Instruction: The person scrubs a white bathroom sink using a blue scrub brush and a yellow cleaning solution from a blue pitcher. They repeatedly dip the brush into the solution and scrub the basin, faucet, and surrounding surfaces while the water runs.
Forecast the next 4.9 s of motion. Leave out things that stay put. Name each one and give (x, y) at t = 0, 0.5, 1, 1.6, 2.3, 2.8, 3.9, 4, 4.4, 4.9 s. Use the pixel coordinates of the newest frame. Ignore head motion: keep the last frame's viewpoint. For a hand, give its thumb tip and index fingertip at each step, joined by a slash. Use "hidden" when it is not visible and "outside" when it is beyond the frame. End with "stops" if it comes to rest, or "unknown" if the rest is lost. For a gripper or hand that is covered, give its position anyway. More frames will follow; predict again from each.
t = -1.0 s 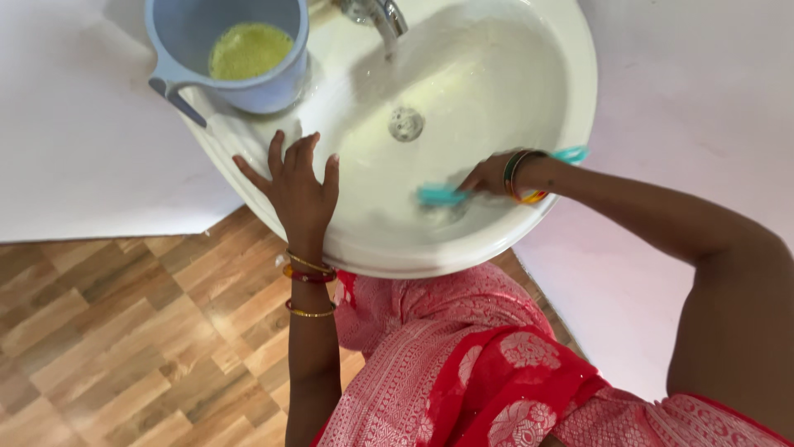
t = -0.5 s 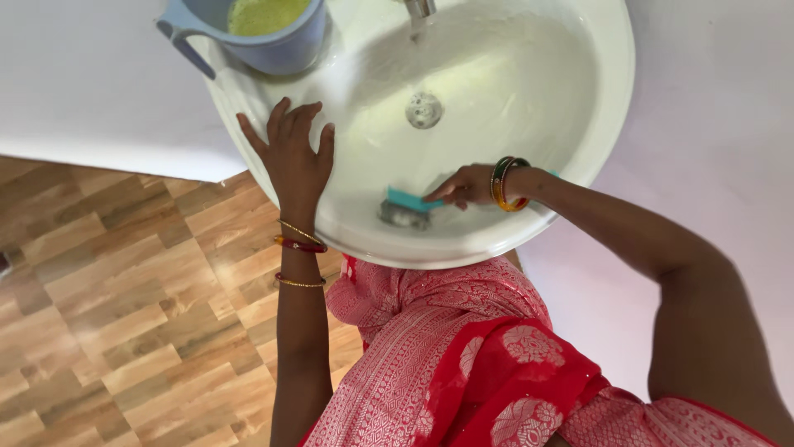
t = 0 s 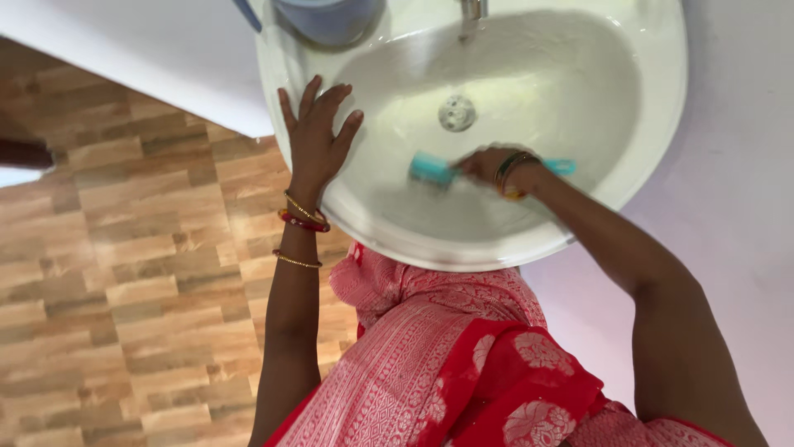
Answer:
turquoise long-handled scrub brush: (443, 171) (457, 118) (405, 165) (433, 100) (391, 114) (431, 107) (487, 93) (482, 70) (490, 65) (495, 80)
left hand: (358, 112)/(348, 90) (342, 129)/(340, 114) (350, 123)/(348, 113) (354, 129)/(350, 121) (347, 133)/(345, 118) (341, 132)/(341, 118) (369, 141)/(363, 129) stops
right hand: (467, 174)/(452, 169) (481, 164)/(456, 131) (439, 187)/(416, 154) (465, 137)/(444, 103) (418, 134)/(390, 103) (437, 123)/(418, 109) (521, 90)/(486, 75) (522, 80)/(490, 61) (526, 78)/(496, 56) (535, 81)/(506, 61)

